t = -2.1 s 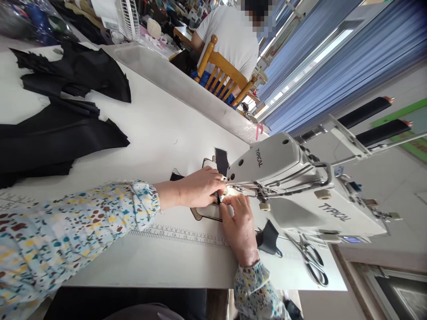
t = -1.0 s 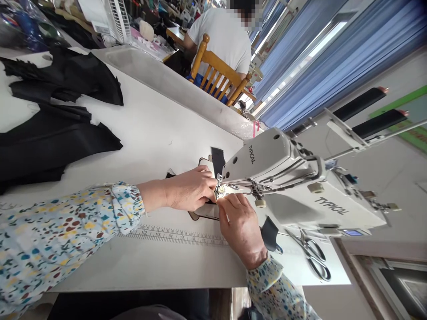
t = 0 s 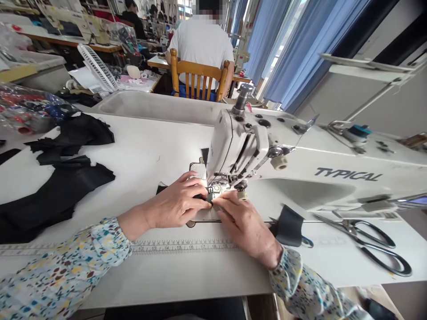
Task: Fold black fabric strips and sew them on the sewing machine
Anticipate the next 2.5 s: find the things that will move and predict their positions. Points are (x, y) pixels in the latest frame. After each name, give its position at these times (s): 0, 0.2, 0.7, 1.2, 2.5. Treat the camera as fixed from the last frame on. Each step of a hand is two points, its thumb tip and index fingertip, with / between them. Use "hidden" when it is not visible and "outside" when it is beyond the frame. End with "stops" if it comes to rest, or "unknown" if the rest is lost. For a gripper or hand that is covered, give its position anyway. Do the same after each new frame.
black fabric strip: (185, 195) (184, 195) (184, 196) (185, 194) (184, 185)
left hand: (198, 202)/(210, 211) (199, 202)/(208, 213) (198, 200)/(214, 206) (195, 200)/(215, 205) (201, 201)/(214, 198)
right hand: (222, 210)/(211, 208) (221, 212)/(209, 205) (223, 216)/(209, 203) (221, 214)/(210, 206) (220, 207)/(211, 197)

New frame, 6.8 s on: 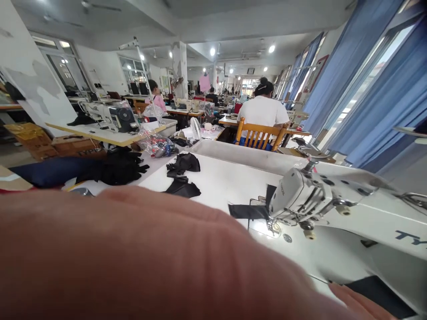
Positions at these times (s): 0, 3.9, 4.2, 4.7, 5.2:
black fabric strip: hidden hidden hidden (178, 201) (218, 225)

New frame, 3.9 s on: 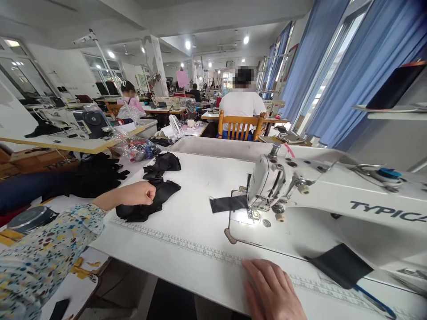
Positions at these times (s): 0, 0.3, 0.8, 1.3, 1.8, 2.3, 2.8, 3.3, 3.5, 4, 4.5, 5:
black fabric strip: hidden hidden (148, 205) (191, 223) (209, 232) (207, 233) (207, 238) (208, 241) (208, 240) (208, 240) (208, 242) (214, 253)
left hand: (153, 204)/(149, 202) (153, 209)/(150, 206) (154, 198)/(148, 199) (188, 220)/(186, 223) (202, 218)/(210, 222) (215, 273)/(216, 262) (215, 260)/(218, 249) (216, 258)/(222, 254) (215, 258)/(223, 254) (213, 255)/(219, 258) (214, 260)/(209, 266) (210, 290)/(215, 300)

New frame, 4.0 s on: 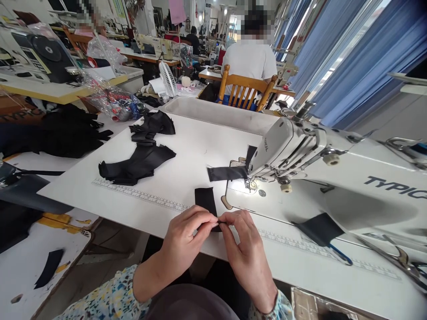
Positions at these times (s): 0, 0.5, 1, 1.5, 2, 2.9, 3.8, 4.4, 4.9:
black fabric strip: (207, 206) (206, 208) (211, 218) (212, 215) (212, 213) (212, 211) (212, 213) (210, 210) (222, 195)
left hand: (211, 220)/(218, 223) (213, 225)/(208, 230) (206, 248)/(210, 256) (204, 241)/(206, 251) (205, 237)/(203, 248) (207, 238)/(217, 251) (211, 238)/(205, 251) (217, 241)/(214, 253) (246, 210)/(248, 215)
right hand: (226, 225)/(219, 225) (226, 227)/(223, 232) (228, 250)/(223, 258) (228, 243)/(227, 254) (229, 242)/(230, 252) (231, 242)/(227, 244) (232, 242)/(225, 244) (241, 232)/(234, 231) (258, 221)/(247, 209)

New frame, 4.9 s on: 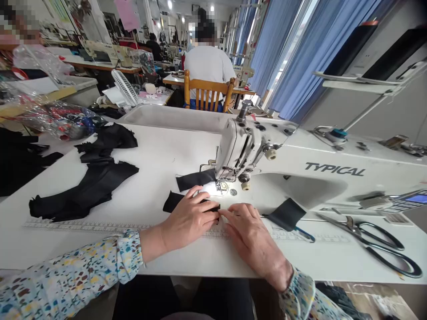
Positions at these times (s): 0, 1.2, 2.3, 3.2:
black fabric strip: (191, 205) (193, 195) (193, 193) (194, 190)
left hand: (216, 216)/(220, 220) (217, 198)/(220, 199) (217, 198)/(220, 198) (214, 195)/(216, 203)
right hand: (229, 224)/(218, 214) (228, 200)/(217, 190) (227, 200)/(219, 191) (228, 204)/(218, 204)

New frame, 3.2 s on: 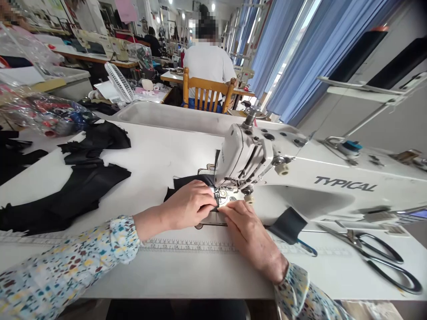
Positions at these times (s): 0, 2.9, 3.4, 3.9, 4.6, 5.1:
right hand: (228, 216)/(217, 214) (221, 210)/(222, 211) (225, 209)/(223, 212) (226, 211)/(225, 211) (222, 208)/(219, 213) (223, 208)/(221, 213)

